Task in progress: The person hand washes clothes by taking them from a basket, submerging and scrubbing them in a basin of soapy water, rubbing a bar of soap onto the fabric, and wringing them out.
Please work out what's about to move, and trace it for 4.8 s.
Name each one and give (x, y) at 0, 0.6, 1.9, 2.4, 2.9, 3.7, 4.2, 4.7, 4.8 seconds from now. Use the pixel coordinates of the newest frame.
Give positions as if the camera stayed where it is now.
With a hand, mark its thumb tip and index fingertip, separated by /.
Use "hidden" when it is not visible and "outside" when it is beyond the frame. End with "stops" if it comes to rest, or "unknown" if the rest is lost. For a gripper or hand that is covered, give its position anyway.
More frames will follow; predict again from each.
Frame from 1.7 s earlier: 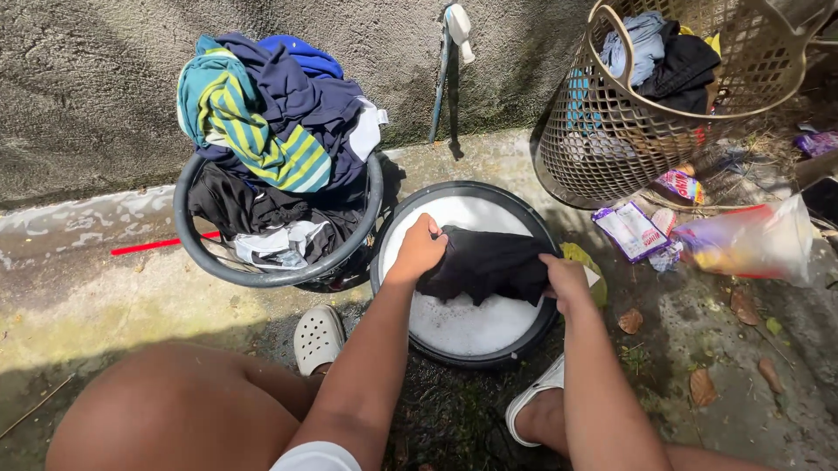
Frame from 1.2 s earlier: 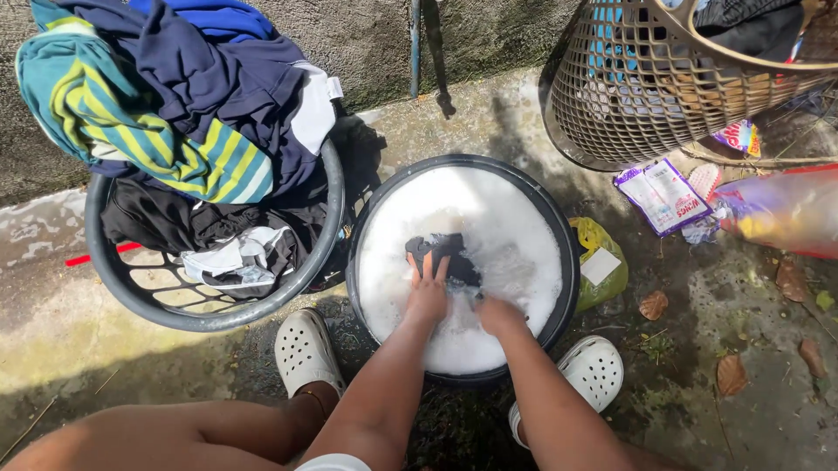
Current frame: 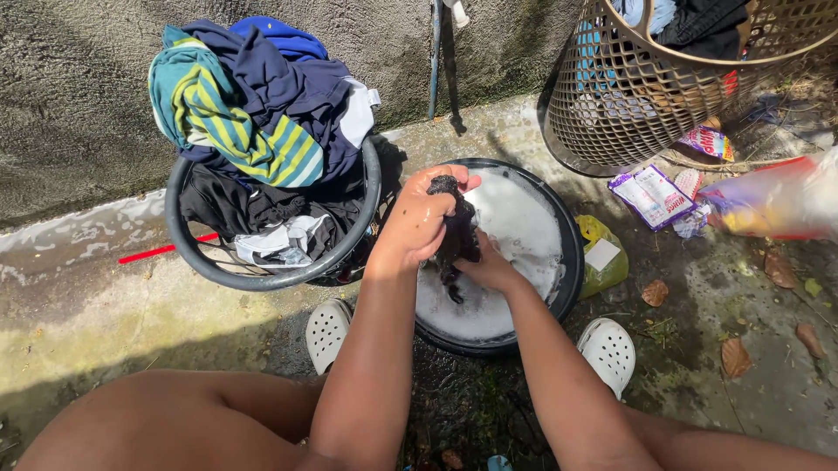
black garment: (454, 235) (503, 224) (489, 253) (459, 244) (442, 245) (461, 245) (468, 269) (454, 271) (461, 266)
white soap bar: (601, 254) (601, 254) (629, 233) (531, 255) (516, 238) (491, 211) (513, 235) (481, 241) (504, 233)
left hand: (452, 208)/(464, 184) (415, 193)/(417, 182) (505, 240)/(507, 216) (470, 228)/(470, 210) (434, 220)/(444, 203) (466, 225)/(489, 215) (469, 241)/(495, 232) (466, 259)/(486, 243) (471, 251)/(493, 246)
right hand: (460, 259)/(471, 235) (605, 164)/(590, 161) (605, 242)/(620, 231) (500, 273)/(509, 272) (510, 276)/(513, 271) (437, 253)/(440, 229) (489, 239)/(493, 227) (450, 266)/(459, 242) (450, 276)/(458, 252)

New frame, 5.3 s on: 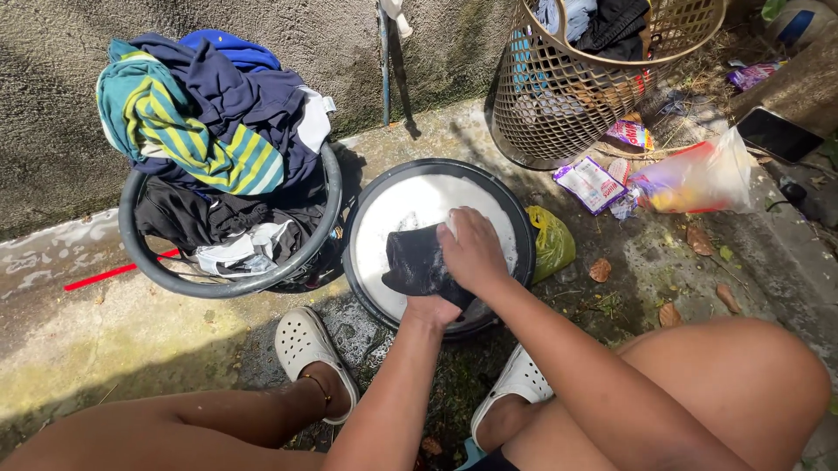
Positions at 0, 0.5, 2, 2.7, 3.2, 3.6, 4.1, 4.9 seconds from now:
black garment: (420, 264) (414, 246) (442, 252) (420, 251) (422, 266) (427, 275) (433, 262) (431, 245)
white soap bar: (450, 225) (441, 231) (413, 273) (466, 207) (464, 226) (460, 221) (456, 215) (478, 219)
left hand: (422, 240)/(438, 231) (415, 239)/(428, 230) (430, 245)/(443, 229) (451, 245)/(451, 235) (440, 262)/(433, 249) (421, 233)/(433, 222) (426, 239)/(445, 222) (437, 219)/(448, 206)
right hand: (432, 239)/(444, 221) (428, 248)/(430, 219) (429, 250)/(442, 223) (446, 229)/(459, 210) (446, 241)/(451, 213) (447, 216)/(445, 212) (443, 225)/(453, 208) (462, 227)/(462, 209)

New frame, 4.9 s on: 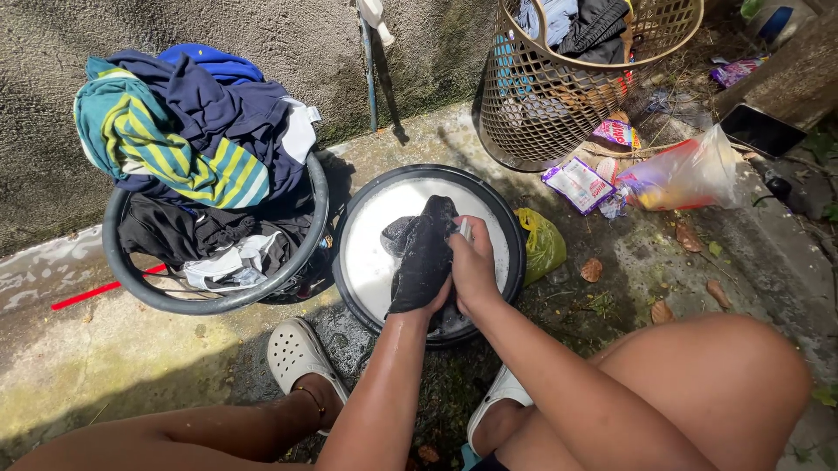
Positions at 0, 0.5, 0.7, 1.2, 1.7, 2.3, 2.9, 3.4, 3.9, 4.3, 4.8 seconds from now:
black garment: (422, 255) (413, 282) (421, 286) (434, 302) (402, 277) (428, 283) (419, 276) (429, 285) (436, 304) (446, 246) (468, 230)
white soap bar: (465, 229) (363, 375) (423, 249) (468, 216) hidden hidden (549, 245) (542, 248) stops
left hand: (427, 229)/(437, 216) (432, 233)/(447, 221) (433, 239)/(449, 227) (464, 255)/(473, 253) (402, 245)/(423, 242) (447, 254)/(443, 249) (450, 256)/(452, 244) (475, 271)/(479, 259) (435, 288)/(453, 277) (433, 237)/(436, 200) (412, 241)/(436, 218)
right hand: (451, 236)/(450, 219) (370, 378)/(344, 341) (413, 260)/(419, 230) (462, 218)/(469, 209) (438, 264)/(431, 263) (450, 242)/(463, 246) (557, 234)/(556, 240) (510, 230)/(508, 224) (453, 273)/(451, 271) (457, 176)/(435, 172) (546, 138)/(516, 152)

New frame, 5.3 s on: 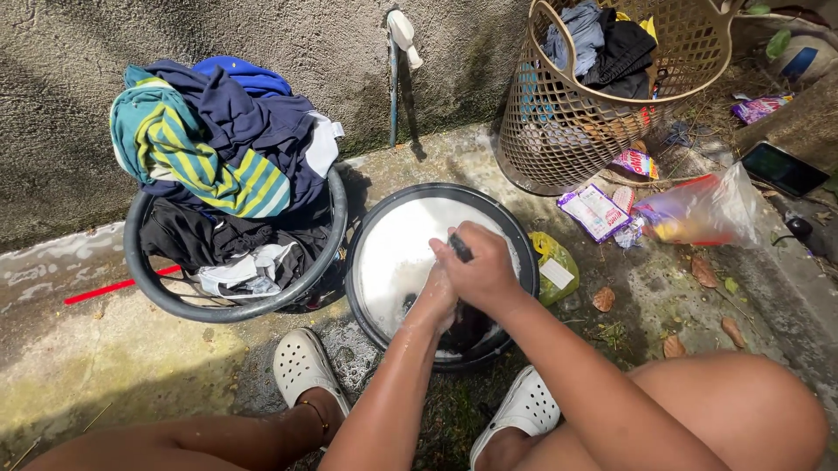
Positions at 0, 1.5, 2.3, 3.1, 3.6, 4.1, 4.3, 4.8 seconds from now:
black garment: (465, 314) (504, 254) (468, 280) (467, 303) (509, 251) (452, 288) (458, 291) (489, 283)
left hand: (446, 241)/(463, 232) (457, 278)/(460, 235) (466, 256)/(471, 255) (458, 235)/(468, 247) (471, 281)/(474, 255) (444, 241)/(456, 239) (467, 239)/(455, 242) (440, 242)/(466, 226)
right hand: (452, 225)/(480, 226) (615, 140)/(584, 156) (489, 251)/(489, 250) (456, 259)/(471, 249) (586, 163)/(565, 155) (439, 256)/(462, 263) (476, 254)/(469, 230) (524, 210)/(510, 203)

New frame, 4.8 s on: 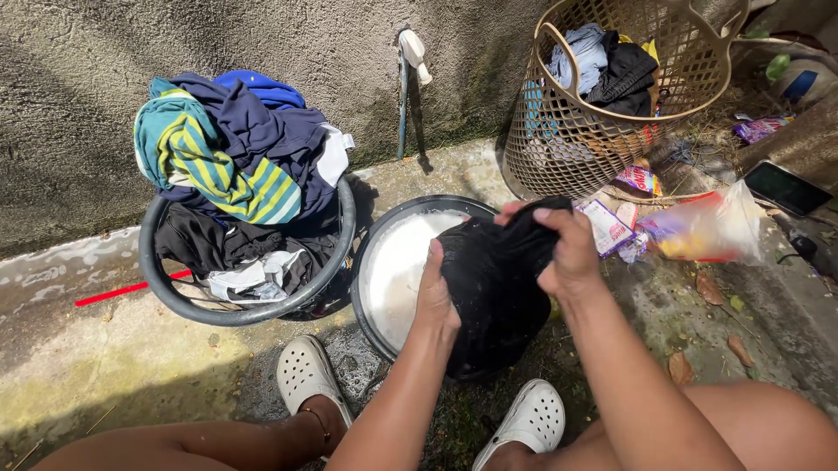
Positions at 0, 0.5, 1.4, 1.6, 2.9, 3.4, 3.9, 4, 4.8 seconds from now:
black garment: (495, 288) (474, 302) (462, 289) (470, 282) (491, 247) (458, 269) (490, 260) (506, 239) (449, 285)
left hand: (447, 246)/(472, 232) (472, 261)/(472, 261) (448, 244)/(465, 240) (441, 229)/(467, 235) (457, 265)/(449, 262) (473, 269)/(485, 241) (487, 278)/(484, 264) (473, 262)/(472, 257) (438, 225)/(456, 250)
right hand: (530, 216)/(517, 209) (472, 259)/(481, 238) (457, 244)/(486, 265) (472, 254)/(496, 242) (574, 183)/(577, 172) (494, 272)/(497, 269) (537, 202)/(525, 208) (602, 172)/(583, 172) (462, 270)/(471, 249)

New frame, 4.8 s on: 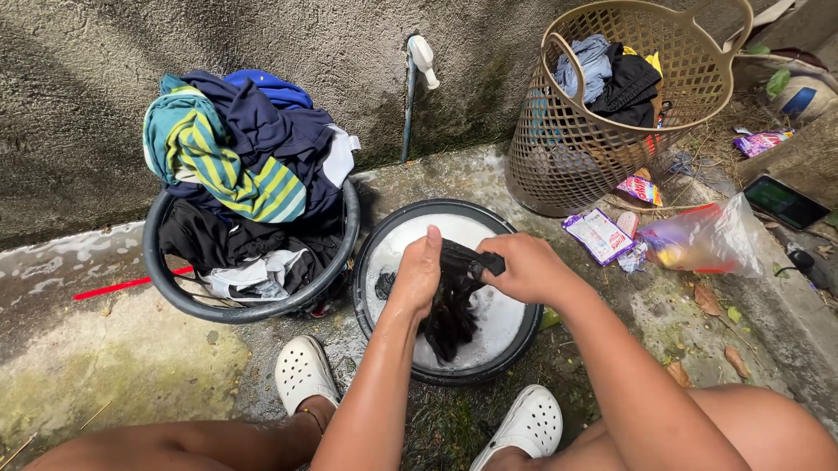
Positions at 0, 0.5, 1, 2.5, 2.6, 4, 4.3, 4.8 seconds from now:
black garment: (452, 290) (443, 273) (472, 300) (457, 308) (454, 321) (466, 330) (454, 293) (479, 292)
left hand: (441, 232)/(458, 256) (442, 239)/(454, 239) (465, 248)/(485, 264) (442, 303)/(433, 279) (439, 302)/(429, 279) (443, 236)/(464, 246) (440, 223)/(442, 227) (442, 250)/(472, 244)
right hand: (465, 275)/(473, 255) (454, 268)/(468, 273) (473, 219)/(493, 218) (466, 294)/(479, 282) (463, 303)/(476, 295) (461, 221)/(480, 248) (453, 262)/(459, 247) (482, 239)/(491, 247)

